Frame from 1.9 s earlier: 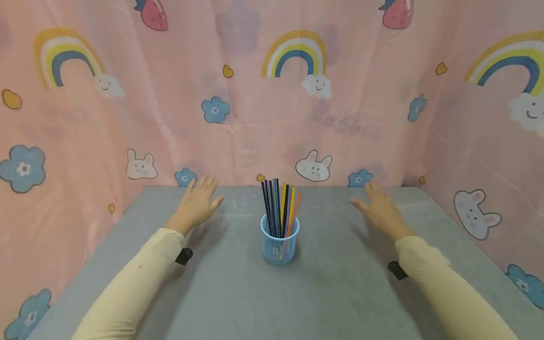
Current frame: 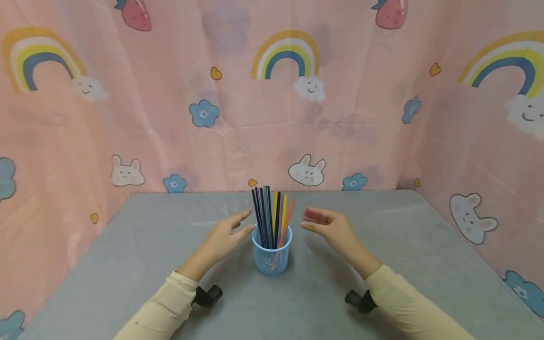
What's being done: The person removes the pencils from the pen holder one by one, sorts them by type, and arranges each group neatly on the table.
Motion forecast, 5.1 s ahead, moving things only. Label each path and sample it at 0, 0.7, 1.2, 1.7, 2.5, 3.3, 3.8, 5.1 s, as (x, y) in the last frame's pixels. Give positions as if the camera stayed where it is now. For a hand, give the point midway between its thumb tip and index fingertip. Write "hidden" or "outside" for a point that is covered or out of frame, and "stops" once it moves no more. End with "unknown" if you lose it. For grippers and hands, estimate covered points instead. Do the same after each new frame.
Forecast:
orange pencil with yellow eraser: (284, 232) (284, 232) (284, 232) (284, 232) (284, 233) (293, 213) (299, 202) (309, 217)
right hand: (310, 215) (301, 216) (298, 215) (296, 212) (295, 209) (306, 184) (312, 176) (318, 189)

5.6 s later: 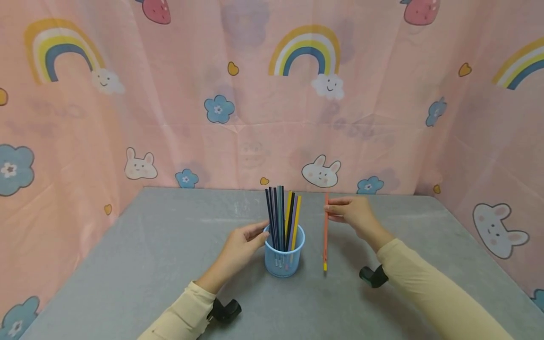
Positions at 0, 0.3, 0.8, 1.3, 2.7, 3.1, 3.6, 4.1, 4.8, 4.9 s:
orange pencil with yellow eraser: (326, 233) (324, 238) (320, 247) (318, 254) (317, 258) stops
right hand: (332, 204) (327, 210) (323, 220) (321, 227) (319, 235) (321, 229) (319, 211) (313, 209) (306, 210) (306, 210)

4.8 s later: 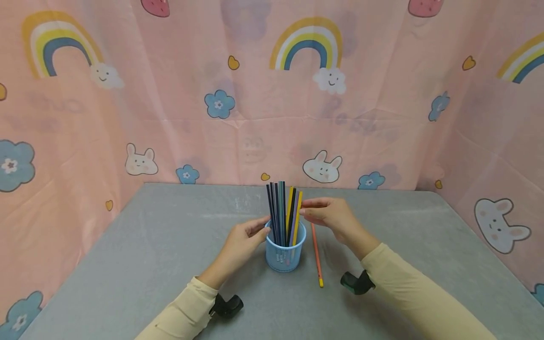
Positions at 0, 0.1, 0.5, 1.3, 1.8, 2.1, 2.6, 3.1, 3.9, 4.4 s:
yellow pencil with blue eraser: (297, 225) (297, 225) (297, 225) (299, 225) (302, 217) (304, 209) (310, 198) (332, 208) (331, 243) (329, 249)
right hand: (307, 206) (307, 206) (305, 206) (308, 203) (311, 192) (312, 186) (323, 173) (341, 181) (333, 215) (331, 225)

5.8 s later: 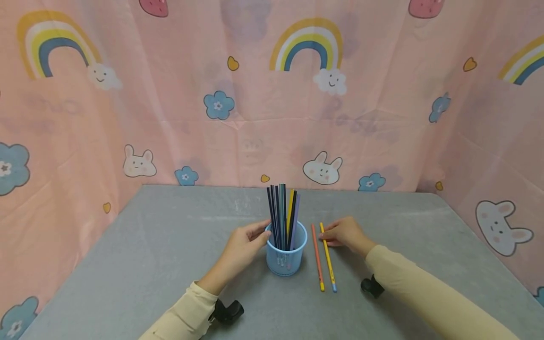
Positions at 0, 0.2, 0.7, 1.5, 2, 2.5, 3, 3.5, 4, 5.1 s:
purple pencil with pink eraser: (295, 227) (295, 227) (295, 227) (295, 227) (294, 226) (295, 225) (302, 210) (315, 196) (334, 194) (344, 232)
right hand: (329, 235) (329, 236) (325, 212) (309, 207) (304, 206) (306, 202) (315, 186) (330, 170) (346, 166) (348, 203)

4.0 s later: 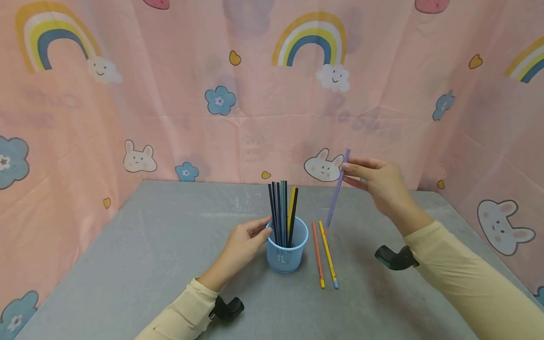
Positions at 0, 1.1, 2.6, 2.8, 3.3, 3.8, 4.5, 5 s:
purple pencil with pink eraser: (337, 192) (345, 230) (341, 254) stops
right hand: (349, 164) (349, 201) (340, 227) (340, 229) (339, 223) (323, 207) (305, 202) (301, 202)

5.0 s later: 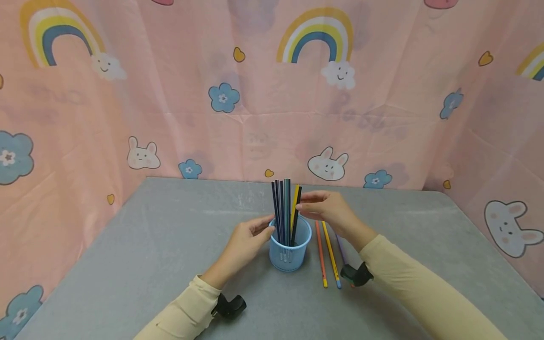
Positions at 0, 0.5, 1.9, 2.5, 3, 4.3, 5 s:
black pencil with white eraser: (296, 220) (298, 218) (338, 192) (352, 202) (354, 217) (354, 246) (353, 249)
right hand: (305, 201) (306, 198) (351, 168) (358, 178) (357, 190) (354, 221) (352, 226)

